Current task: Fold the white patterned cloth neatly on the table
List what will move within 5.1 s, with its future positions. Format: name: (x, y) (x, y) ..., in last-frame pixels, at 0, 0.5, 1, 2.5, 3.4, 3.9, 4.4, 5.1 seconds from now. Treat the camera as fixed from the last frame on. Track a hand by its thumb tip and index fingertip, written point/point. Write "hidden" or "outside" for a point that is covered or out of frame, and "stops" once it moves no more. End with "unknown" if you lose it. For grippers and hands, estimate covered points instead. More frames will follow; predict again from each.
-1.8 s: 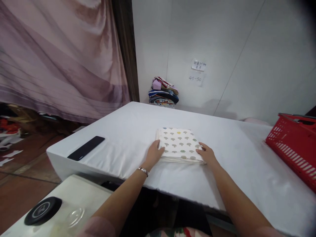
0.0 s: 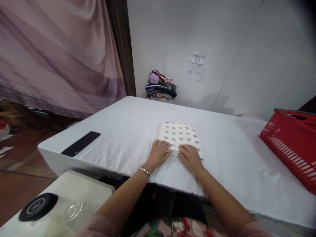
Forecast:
left hand: (170, 152)/(172, 146) (170, 150)/(173, 148) (160, 146)/(164, 142) (160, 147)/(159, 146) (156, 144)/(157, 146) (158, 143)/(157, 142) (159, 138)/(159, 136) (159, 139)/(159, 136)
right hand: (180, 153)/(177, 148) (176, 152)/(173, 147) (173, 151)/(169, 147) (173, 152)/(170, 147) (169, 151)/(167, 145) (166, 155)/(163, 145) (166, 155)/(163, 145) (181, 142)/(180, 137)

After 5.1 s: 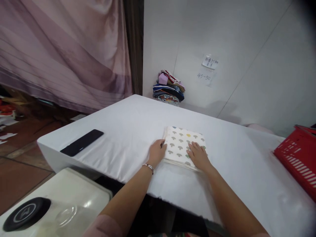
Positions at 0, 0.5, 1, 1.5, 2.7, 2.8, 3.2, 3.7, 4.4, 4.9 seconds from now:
left hand: (165, 145)/(165, 141) (165, 145)/(165, 141) (164, 145)/(165, 142) (164, 146)/(166, 143) (164, 146)/(166, 143) (164, 145)/(165, 142) (164, 145)/(165, 141) (164, 145)/(165, 142) (178, 154)/(175, 153) (176, 151)/(175, 152)
right hand: (189, 151)/(188, 145) (183, 146)/(184, 139) (172, 137)/(172, 133) (168, 129)/(168, 128) (169, 134)/(170, 130) (168, 137)/(169, 133) (172, 142)/(172, 136) (196, 146)/(198, 139) (206, 142)/(206, 136) (189, 154)/(185, 151)

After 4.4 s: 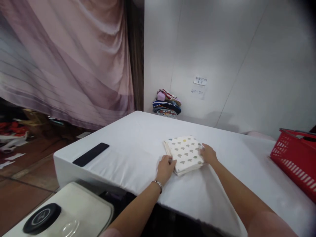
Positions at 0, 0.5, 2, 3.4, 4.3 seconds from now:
left hand: (176, 161)/(173, 160) (174, 158)/(173, 159) (169, 149)/(165, 147) (164, 147)/(164, 147) (163, 149)/(166, 145)
right hand: (202, 149)/(202, 143) (185, 160)/(182, 158) (183, 162)/(179, 160) (181, 160)/(181, 152) (187, 170)/(185, 162)

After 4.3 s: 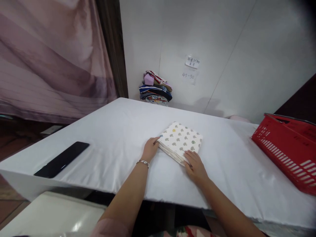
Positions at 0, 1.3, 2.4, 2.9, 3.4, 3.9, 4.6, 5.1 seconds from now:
left hand: (157, 142)/(160, 138) (159, 141)/(161, 139) (159, 140)/(161, 139) (157, 141)/(160, 139) (155, 142)/(158, 139) (155, 143)/(157, 138) (167, 157)/(164, 152) (178, 148)/(174, 140)
right hand: (186, 162)/(183, 154) (184, 160)/(182, 153) (177, 150)/(171, 140) (188, 161)/(180, 152) (186, 163)/(180, 155) (185, 163)/(180, 155) (206, 166)/(198, 159) (187, 143)/(188, 137)

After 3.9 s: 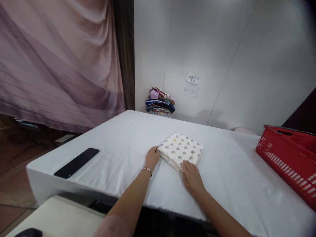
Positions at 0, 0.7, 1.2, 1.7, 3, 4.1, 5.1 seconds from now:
folded white patterned cloth: (180, 150) (184, 155) (183, 155) (183, 155) (184, 156) (184, 155) (187, 151)
left hand: (157, 151)/(159, 147) (168, 165)/(166, 161) (179, 157)/(175, 149) (182, 146)/(176, 140) (177, 143)/(172, 138) (176, 143)/(172, 138) (174, 146)/(170, 143)
right hand: (186, 172)/(180, 164) (206, 177)/(198, 169) (187, 153)/(189, 147) (188, 154)/(190, 148) (186, 144)/(189, 140) (199, 163)/(199, 157) (186, 152)/(187, 144)

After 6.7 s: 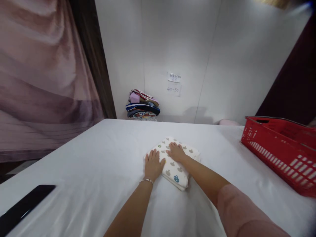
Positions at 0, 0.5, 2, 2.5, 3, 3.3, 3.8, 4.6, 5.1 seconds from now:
left hand: (163, 159)/(159, 152) (164, 159)/(160, 152) (151, 174)/(155, 165) (147, 177)/(154, 165) (156, 169)/(158, 162) (164, 169)/(163, 161) stops
right hand: (167, 151)/(169, 145) (200, 161)/(201, 156) (192, 180)/(187, 169) (193, 181)/(187, 171) (174, 185)/(172, 170) (174, 175)/(171, 169) (164, 150)/(165, 145) (171, 149)/(173, 143) (177, 149)/(179, 144)

